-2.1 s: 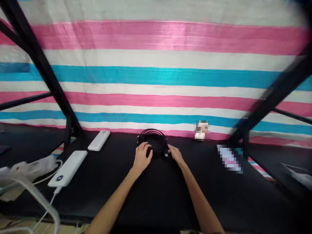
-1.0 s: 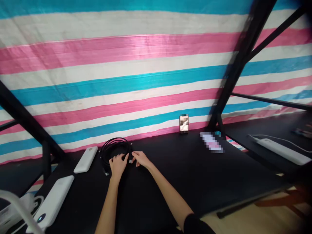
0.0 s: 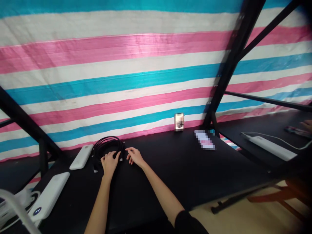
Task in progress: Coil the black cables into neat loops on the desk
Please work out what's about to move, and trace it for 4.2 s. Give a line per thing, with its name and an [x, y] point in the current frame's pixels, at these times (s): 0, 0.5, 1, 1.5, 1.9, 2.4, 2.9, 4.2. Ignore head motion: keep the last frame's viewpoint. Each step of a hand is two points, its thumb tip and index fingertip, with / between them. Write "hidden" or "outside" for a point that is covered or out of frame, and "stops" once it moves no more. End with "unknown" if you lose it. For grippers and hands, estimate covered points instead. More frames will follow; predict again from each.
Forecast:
black cable with silver plugs: [107, 149] [105, 149] [100, 151] [129, 185] [135, 189] [136, 188] [137, 179] [133, 164]
left hand: [119, 153]/[118, 152] [115, 151]/[114, 150] [103, 150]/[103, 147] [123, 187]/[127, 183] [129, 189]/[130, 185] [120, 179]/[121, 178] [119, 186]/[121, 181] [123, 186]/[120, 188]
right hand: [128, 150]/[125, 150] [128, 151]/[126, 151] [128, 152]/[125, 153] [134, 145]/[123, 159] [126, 166]/[124, 164] [127, 163]/[126, 166] [133, 149]/[132, 152] [140, 138]/[136, 139]

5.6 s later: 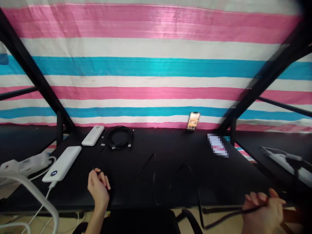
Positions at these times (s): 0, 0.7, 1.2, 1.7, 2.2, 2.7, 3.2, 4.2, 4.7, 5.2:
black cable with silver plugs: [161, 182] [157, 185] [134, 172] [138, 174] [134, 221] outside outside [149, 219] [157, 230] outside
left hand: [96, 169]/[101, 171] [97, 174]/[102, 176] [107, 170]/[112, 169] [129, 172]/[124, 168] [103, 212]/[115, 204] outside [101, 197]/[107, 194] [136, 221]/[135, 207] unknown
right hand: [276, 190]/[264, 185] [227, 176]/[220, 171] [183, 166]/[177, 165] [153, 170]/[153, 165] [166, 195]/[161, 196] [283, 227]/[277, 229] [195, 205]/[187, 207] [175, 200]/[164, 196] [177, 223]/[169, 206] [168, 231]/outside

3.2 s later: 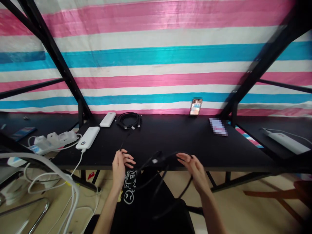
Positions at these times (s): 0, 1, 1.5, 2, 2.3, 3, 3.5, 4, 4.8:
black cable with silver plugs: [156, 179] [158, 165] [165, 165] [165, 185] [163, 177] [158, 164] [167, 148] [161, 141] [152, 139]
left hand: [123, 151]/[126, 153] [149, 166]/[147, 162] unknown
right hand: [193, 157]/[187, 161] [177, 152]/[169, 153] [179, 161]/[173, 155] [173, 167]/[177, 172] [175, 162]/[184, 171] [172, 153]/[173, 165] [178, 143]/[177, 152] [175, 130]/[172, 135] [188, 110]/[196, 112]

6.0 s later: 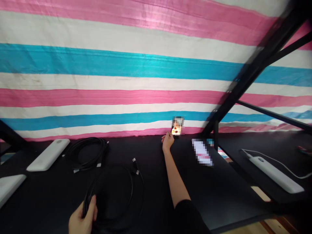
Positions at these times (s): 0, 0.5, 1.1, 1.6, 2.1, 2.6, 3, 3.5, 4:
black cable with silver plugs: [111, 195] [110, 198] [109, 201] [114, 204] [118, 203] [123, 198] [121, 202] [120, 199] [119, 202]
left hand: [97, 197]/[91, 217] [97, 197]/[91, 218] [93, 202]/[88, 224] [99, 202]/[96, 217] [97, 207]/[95, 196] [101, 196]/[102, 189] [101, 202]/[101, 194] [101, 197]/[101, 191] [102, 198]/[99, 192]
right hand: [168, 132]/[165, 132] [156, 138]/[154, 138] [151, 144]/[149, 145] [151, 144]/[149, 146] [152, 143]/[150, 144] [152, 143]/[151, 144] [164, 140]/[166, 134] [169, 136]/[177, 131] [170, 135]/[181, 131]

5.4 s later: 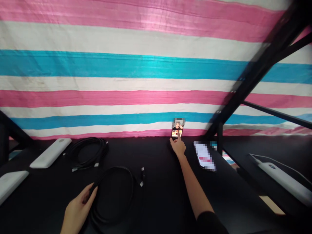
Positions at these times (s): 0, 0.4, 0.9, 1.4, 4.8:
black cable with silver plugs: [113, 196] [112, 196] [112, 197] [120, 199] outside
left hand: [97, 190]/[95, 185] [95, 191]/[95, 186] [96, 191]/[96, 186] [102, 193]/[101, 191] unknown
right hand: [172, 138]/[180, 132] [174, 138]/[183, 133] [173, 138]/[180, 132] [169, 144]/[169, 144] unknown

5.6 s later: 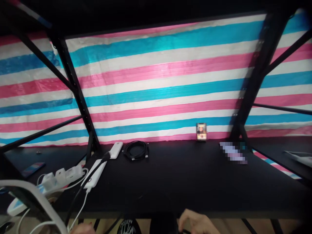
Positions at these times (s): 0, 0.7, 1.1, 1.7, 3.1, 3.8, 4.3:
black cable with silver plugs: [176, 206] [180, 189] [188, 189] [192, 210] [180, 194] [184, 191] hidden

